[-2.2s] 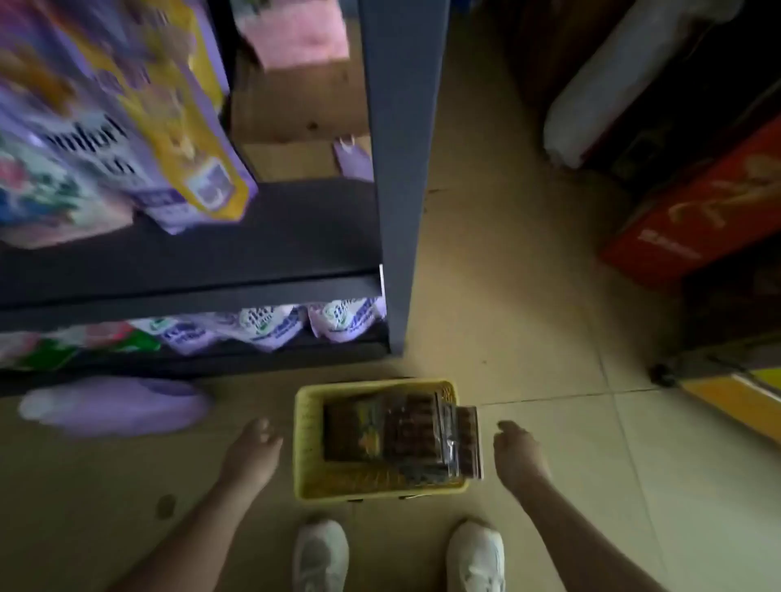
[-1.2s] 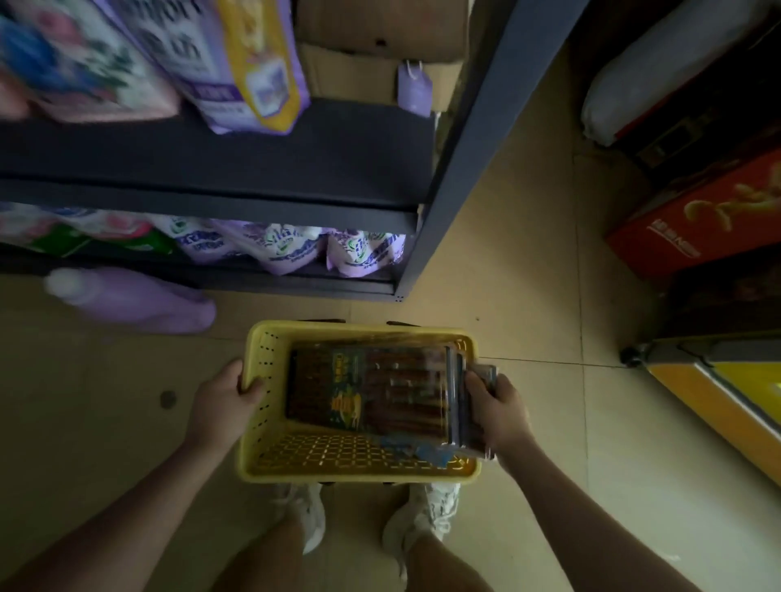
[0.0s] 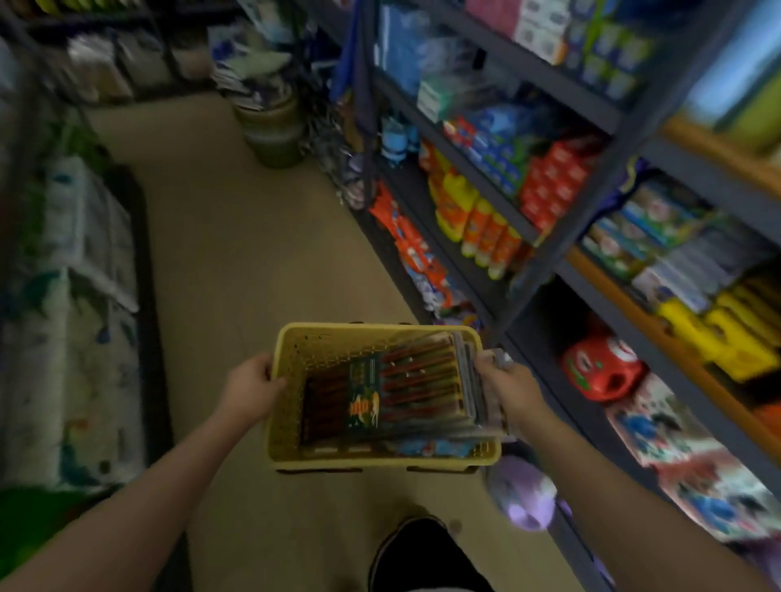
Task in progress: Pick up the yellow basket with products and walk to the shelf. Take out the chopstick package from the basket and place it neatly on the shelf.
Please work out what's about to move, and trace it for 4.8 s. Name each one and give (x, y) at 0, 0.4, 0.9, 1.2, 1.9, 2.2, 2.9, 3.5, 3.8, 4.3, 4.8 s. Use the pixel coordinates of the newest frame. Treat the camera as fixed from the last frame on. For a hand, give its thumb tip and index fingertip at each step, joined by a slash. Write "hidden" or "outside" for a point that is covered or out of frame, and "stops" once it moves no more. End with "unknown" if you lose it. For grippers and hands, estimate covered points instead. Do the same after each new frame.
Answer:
yellow plastic basket: (383, 395) (310, 227) (214, 119) (191, 68) (200, 9) outside (255, 28) (262, 29) (262, 33) (258, 27) (253, 16)
stack of brown chopstick packs: (397, 391) (318, 222) (223, 123) (199, 72) (204, 7) outside (252, 12) (254, 6) (255, 11) (253, 6) outside
left hand: (286, 379)/(288, 370) (237, 227)/(237, 219) (152, 110)/(151, 100) (136, 56)/(135, 51) outside outside (243, 13)/(242, 10) (247, 17)/(249, 18) (247, 20)/(257, 19) (246, 14)/(260, 5) (250, 2)/(263, 7)
right hand: (472, 356)/(471, 374) (367, 185)/(368, 201) (259, 93)/(267, 109) (234, 46)/(240, 61) outside/(238, 2) outside/(246, 1) (276, 22)/(273, 31) (269, 20)/(282, 22) (272, 24)/(283, 28) (260, 20)/(274, 25) outside/(268, 9)

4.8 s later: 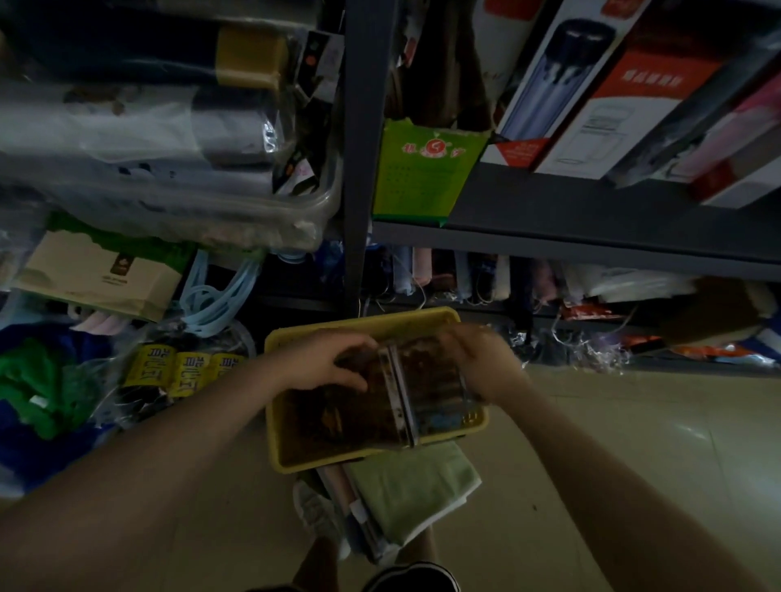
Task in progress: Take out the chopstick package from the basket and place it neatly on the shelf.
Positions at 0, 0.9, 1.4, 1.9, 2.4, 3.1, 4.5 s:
stack of brown chopstick packs: (393, 393) (381, 420) (412, 395) (444, 383) (597, 536) outside outside
left hand: (369, 383)/(383, 347) (390, 406)/(390, 353) (340, 393)/(307, 369) (410, 386)/(382, 355) (686, 582)/(526, 437) outside outside
right hand: (441, 332)/(438, 344) (376, 398)/(404, 366) (449, 382)/(467, 347) (536, 394)/(536, 380) (566, 516)/(567, 437) outside outside

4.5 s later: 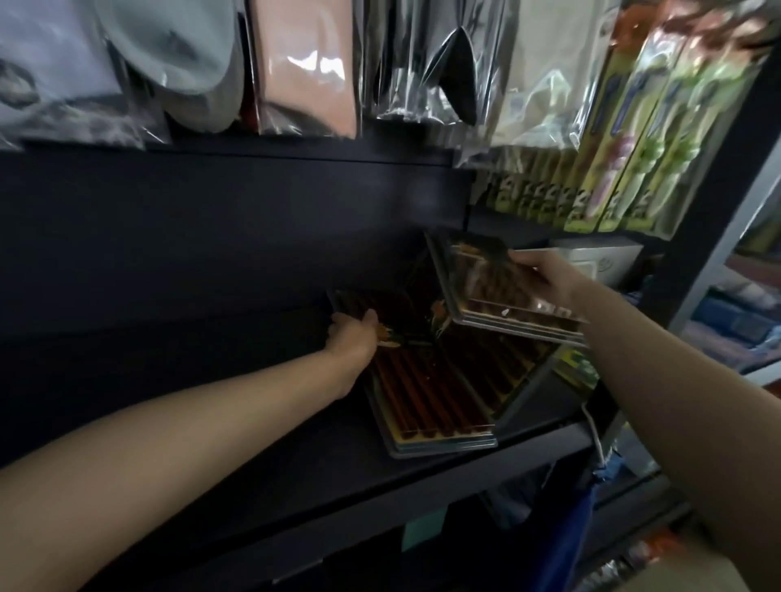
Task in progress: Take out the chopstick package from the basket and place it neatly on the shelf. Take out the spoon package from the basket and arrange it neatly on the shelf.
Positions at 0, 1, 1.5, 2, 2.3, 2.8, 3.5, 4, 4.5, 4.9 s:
stack of brown chopstick packs: (458, 342) (468, 340) (457, 296) stops
left hand: (371, 300)/(345, 312) (424, 303)/(398, 298) outside unknown
right hand: (510, 256)/(500, 266) (466, 285)/(460, 292) outside unknown

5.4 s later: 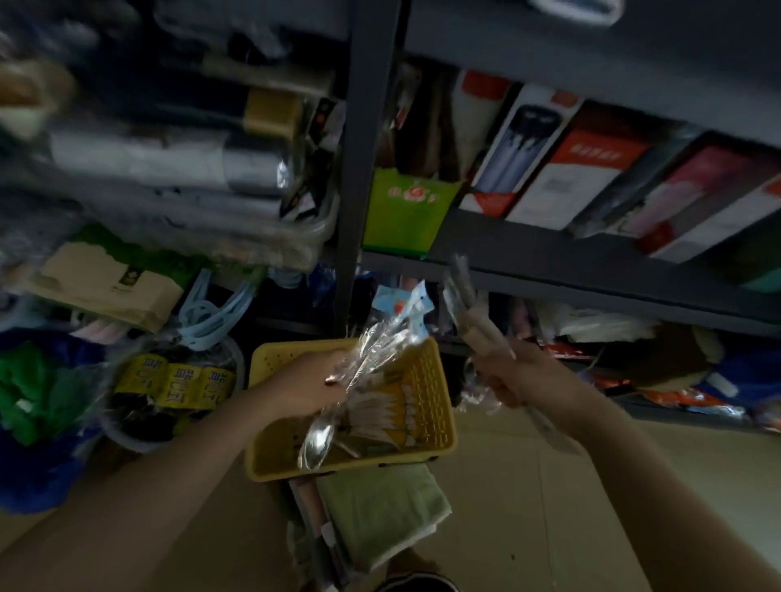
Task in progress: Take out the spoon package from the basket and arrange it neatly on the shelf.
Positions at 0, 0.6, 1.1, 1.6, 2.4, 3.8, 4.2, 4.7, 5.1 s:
bunch of blue-tagged spoon packs: (364, 370) (627, 66) outside outside stops
bunch of yellow-carded spoon packs: (494, 348) (716, 11) (617, 69) (655, 26) hidden hidden hidden (650, 53) (650, 53)
clear-wrapped spoon pack: hidden hidden hidden hidden hidden (326, 406) (391, 350) (708, 33) outside
bunch of yellow-and-white spoon packs: hidden hidden hidden hidden hidden (375, 388) (439, 311) outside (774, 20)
left hand: (349, 387)/(358, 356) (685, 82)/outside outside (720, 48)/(722, 24) (327, 401)/(331, 386) (331, 435)/(325, 430) (386, 360)/(378, 380) (679, 67)/(714, 19) outside
right hand: (473, 361)/(473, 365) outside outside/(777, 27) outside (366, 427)/(368, 383) (378, 387)/(389, 396) (443, 326)/(436, 316) outside outside/(750, 22)

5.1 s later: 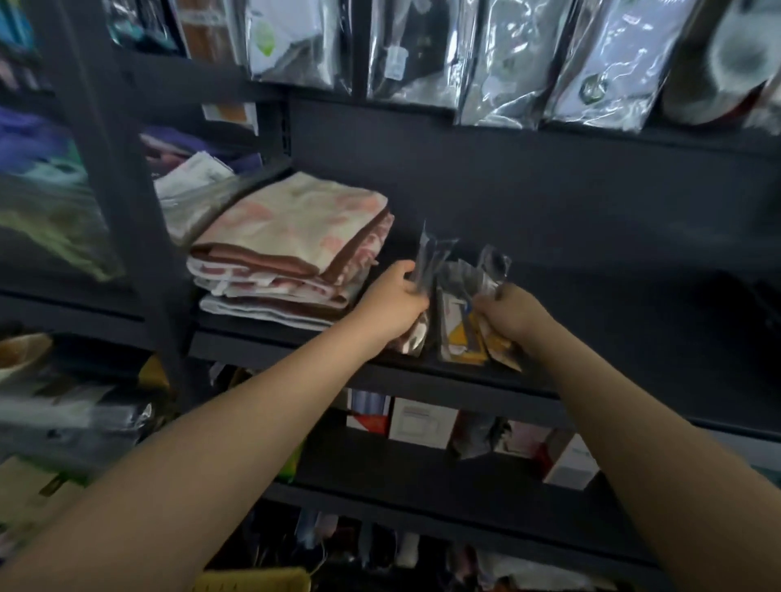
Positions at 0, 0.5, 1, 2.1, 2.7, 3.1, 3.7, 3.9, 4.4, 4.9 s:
clear-wrapped spoon pack: (422, 287) (436, 301) hidden hidden hidden hidden hidden hidden hidden hidden
bunch of yellow-and-white spoon packs: (494, 311) (494, 290) hidden hidden hidden hidden hidden hidden (520, 299) (520, 299)
pair of white-backed spoon packs: hidden hidden hidden outside outside outside outside outside (156, 471) (484, 250)
bunch of long yellow-and-white spoon packs: hidden hidden hidden outside outside outside outside outside outside (550, 303)
left hand: (433, 287)/(420, 255) (437, 291)/(438, 261) (165, 591)/(190, 567) outside outside outside outside outside (230, 432)/(229, 446) (480, 264)/(471, 273)
right hand: (471, 290)/(485, 310) (473, 327)/(472, 318) outside outside outside outside outside/(254, 591) (252, 580)/(240, 576) (391, 456)/(386, 427) (519, 284)/(532, 281)

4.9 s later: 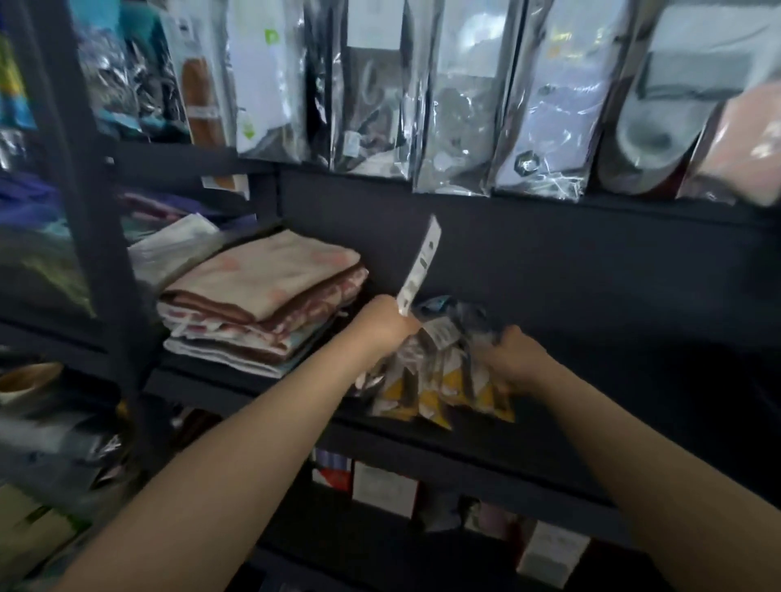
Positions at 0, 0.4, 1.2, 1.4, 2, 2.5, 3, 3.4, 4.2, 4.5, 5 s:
bunch of blue-tagged spoon packs: (421, 330) (421, 330) (411, 354) (451, 380) (455, 381) (467, 359) (486, 376) stops
pair of white-backed spoon packs: (412, 305) (431, 332) (436, 318) (458, 327) hidden hidden hidden hidden hidden hidden hidden
bunch of long yellow-and-white spoon packs: (476, 360) (474, 356) (565, 420) stops
spoon pack with blue-yellow card: hidden hidden hidden hidden (452, 330) (527, 281) (476, 260) (391, 317) (386, 305) (390, 308) hidden
spoon pack with blue-yellow card: hidden hidden hidden hidden hidden hidden hidden hidden (514, 347) (516, 324) (521, 262)
left hand: (421, 318)/(416, 327) (422, 327)/(384, 311) (434, 348)/(424, 325) (440, 368)/(447, 328) (417, 349)/(424, 349) (475, 349)/(479, 332) (456, 291)/(451, 277) (390, 330)/(384, 314) (415, 315)/(414, 297) (502, 314)/(516, 290) (498, 278)/(501, 248)
right hand: (466, 340)/(488, 339) (479, 354)/(482, 354) (444, 346)/(429, 337) (473, 350)/(461, 352) (451, 358)/(429, 343) (527, 283)/(530, 279) (480, 251)/(478, 256) (470, 324)/(458, 320) (499, 390)/(512, 365) (532, 314)/(520, 304) (571, 210)/(556, 201)

